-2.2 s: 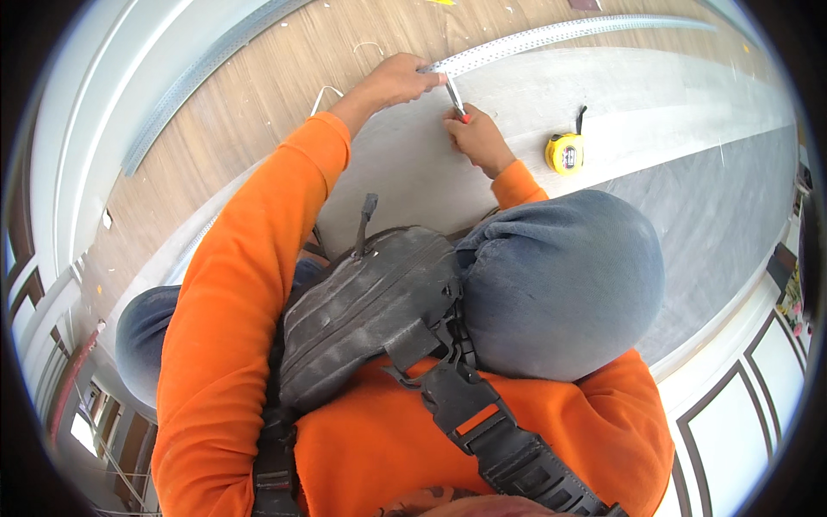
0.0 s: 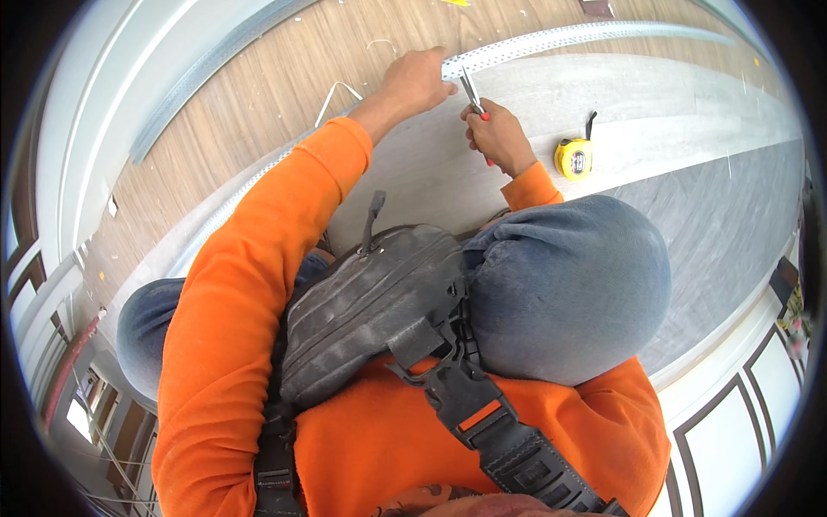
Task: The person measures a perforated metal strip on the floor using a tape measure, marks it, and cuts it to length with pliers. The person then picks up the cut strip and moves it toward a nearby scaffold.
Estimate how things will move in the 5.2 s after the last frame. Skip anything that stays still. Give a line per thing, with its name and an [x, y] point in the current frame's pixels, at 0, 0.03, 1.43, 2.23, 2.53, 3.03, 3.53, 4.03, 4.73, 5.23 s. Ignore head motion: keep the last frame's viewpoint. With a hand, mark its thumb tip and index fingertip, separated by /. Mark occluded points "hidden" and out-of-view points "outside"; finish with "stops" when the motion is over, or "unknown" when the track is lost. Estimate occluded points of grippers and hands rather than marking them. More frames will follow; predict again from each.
long perforated metal strip: [252, 185] [252, 184] [213, 216] [221, 211] [218, 218] [213, 221] [262, 136] [209, 93] [211, 100] [211, 100]
short perforated metal strip: [588, 31] [589, 30] [580, 17] [592, 17] [591, 17] [595, 17] [616, 5] stops
red-handled cutting pliers: [474, 101] [475, 101] [484, 96] [486, 88] [487, 89] [494, 91] [500, 70] outside outside outside
left hand: [452, 87]/[439, 66] [451, 86]/[439, 66] [468, 58]/[466, 72] [471, 64]/[469, 77] [476, 64]/[472, 77] [476, 69]/[474, 80] [417, 50]/[411, 31] outside outside [356, 0]/outside
right hand: [468, 117]/[466, 121] [467, 117]/[466, 122] [470, 104]/[477, 120] [473, 97]/[474, 108] [472, 98]/[475, 113] [475, 98]/[484, 110] [498, 98]/[504, 78] outside outside outside

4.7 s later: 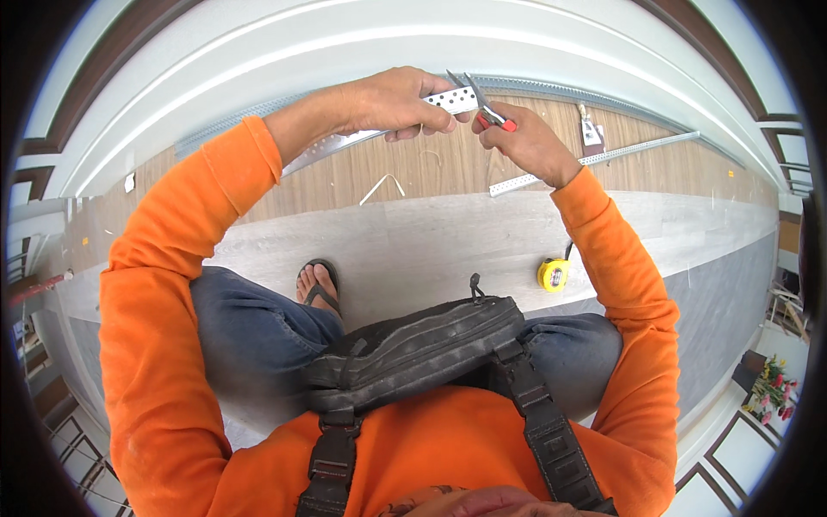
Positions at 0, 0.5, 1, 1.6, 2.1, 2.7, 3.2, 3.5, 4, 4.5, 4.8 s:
long perforated metal strip: [317, 153] [317, 152] [314, 157] [305, 170] [277, 181] [262, 188] [381, 64] [429, 48] [471, 66] [476, 64] [480, 68]
red-handled cutting pliers: [488, 111] [488, 112] [487, 117] [492, 123] [466, 127] [444, 118] [474, 77] [484, 94] [479, 102] [486, 96] [491, 100]
left hand: [450, 128]/[454, 121] [451, 132]/[455, 124] [450, 137]/[454, 125] [455, 161]/[452, 130] [429, 166]/[422, 143] [408, 159]/[407, 132] [387, 77]/[384, 48] [427, 67]/[431, 38] [464, 85]/[472, 58] [469, 84]/[475, 58] [475, 89]/[482, 62]
right hand: [485, 133]/[481, 131] [479, 132]/[487, 139] [476, 137]/[482, 142] [480, 148]/[480, 141] [453, 155]/[450, 150] [430, 139]/[434, 132] [447, 91]/[452, 102] [448, 103]/[473, 96] [443, 100]/[466, 109] [456, 90]/[460, 109] [461, 94]/[457, 108]

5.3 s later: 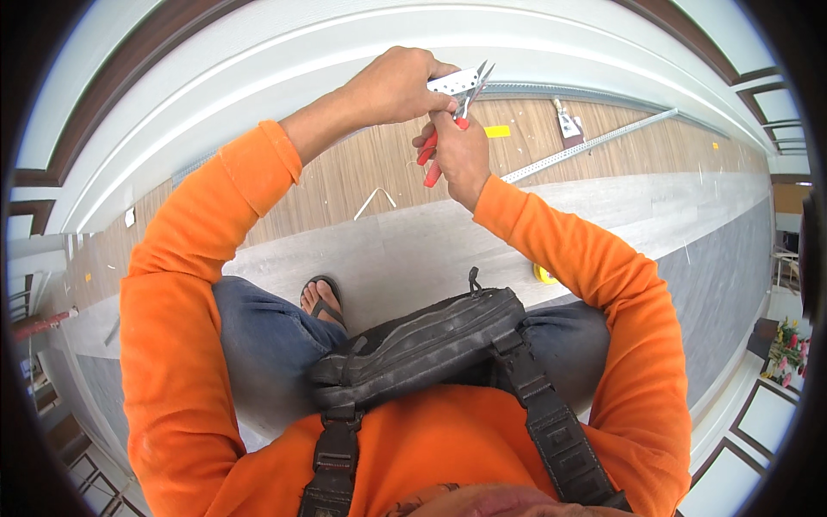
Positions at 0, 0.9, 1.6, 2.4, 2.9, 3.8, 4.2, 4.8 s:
long perforated metal strip: [452, 83] [344, 131] [334, 140] [341, 130] [442, 79] [443, 74] [445, 77] [297, 175]
red-handled cutting pliers: [463, 110] [503, 92] [484, 82] [482, 103] [452, 110] [453, 107] [459, 104] [467, 119]
left hand: [448, 103]/[452, 77] [442, 76]/[437, 90] [451, 86]/[446, 102] [432, 83]/[423, 87] [432, 81]/[426, 78] [436, 76]/[433, 69] [435, 80]/[434, 72] [407, 125]/[406, 86]
right hand: [435, 105]/[429, 124] [486, 100]/[496, 86] [481, 94]/[488, 72] [468, 104]/[459, 115] [428, 121]/[422, 136] [429, 113]/[428, 129] [437, 105]/[431, 119] [473, 89]/[461, 99]

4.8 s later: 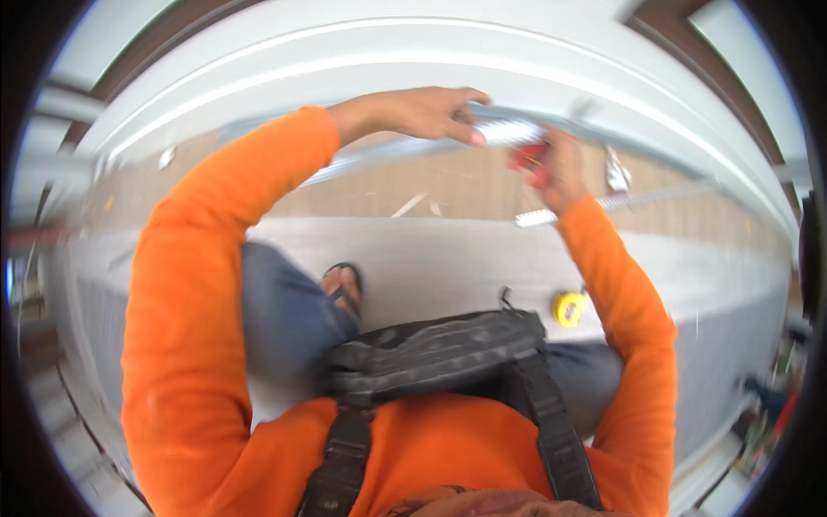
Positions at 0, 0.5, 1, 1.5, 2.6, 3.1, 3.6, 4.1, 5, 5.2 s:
long perforated metal strip: [355, 160] [249, 221] [174, 194] [100, 164] [250, 207] [268, 192] [293, 203] [304, 200] [309, 194] [311, 193]
red-handled cutting pliers: [532, 153] [691, 185] [614, 106] [373, 124] [489, 232] [428, 182] [545, 211] [523, 220] [474, 224] [475, 224]
left hand: [479, 143]/[483, 105] [244, 232]/[240, 210] unknown
right hand: [545, 125]/[531, 131] [699, 171]/[685, 165] [640, 109]/[626, 96] [371, 167]/[356, 120] [493, 259]/[487, 249] [419, 200]/[420, 186] [544, 220]/[545, 200] [522, 236]/[527, 231] [473, 245]/[473, 248] [472, 245]/[470, 245]

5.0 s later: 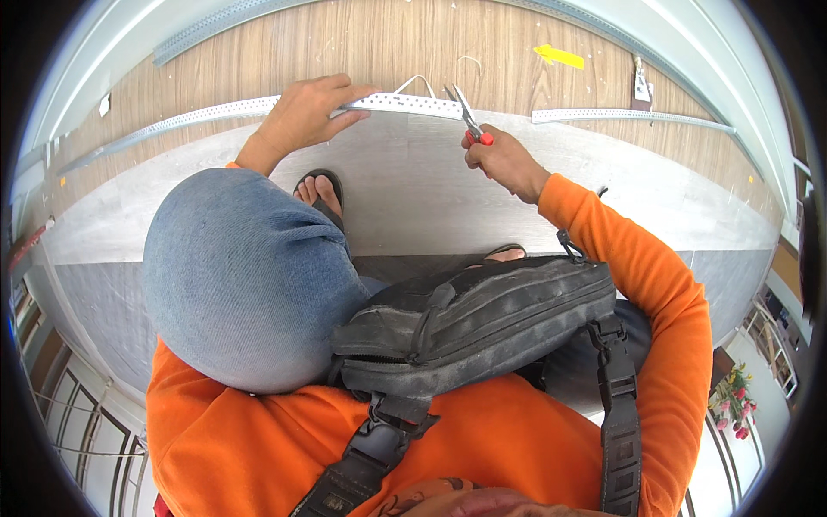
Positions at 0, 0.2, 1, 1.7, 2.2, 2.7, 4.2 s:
long perforated metal strip: [246, 107] [247, 105] [246, 102] [241, 107] [241, 99] [230, 96] [535, 73]
red-handled cutting pliers: [473, 125] [474, 125] [476, 121] [471, 119] [477, 100] [474, 94] [550, 111]
left hand: [358, 115]/[376, 88] [360, 114]/[377, 87] [363, 107]/[376, 84] [354, 111]/[376, 83] [349, 100]/[370, 73] [340, 97]/[363, 69] [521, 76]/[508, 68]
right hand: [471, 153]/[470, 154] [470, 152]/[466, 151] [465, 138]/[473, 151] [462, 136]/[466, 145] [469, 114]/[485, 126] [470, 105]/[483, 116] [547, 112]/[539, 102]

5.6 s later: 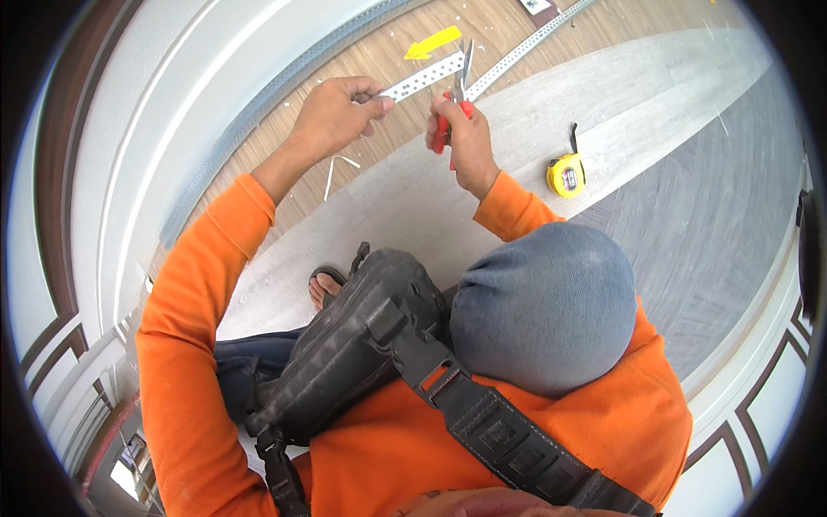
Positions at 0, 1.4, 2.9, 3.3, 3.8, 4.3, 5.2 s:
long perforated metal strip: [403, 88] [351, 133] [101, 439] hidden hidden hidden hidden
red-handled cutting pliers: [457, 98] [485, 115] [485, 115] hidden hidden hidden hidden
left hand: [390, 103]/[381, 101] [336, 156]/[334, 138] [121, 412]/[131, 387] unknown
right hand: [437, 98]/[435, 113] [549, 169]/[584, 163] unknown

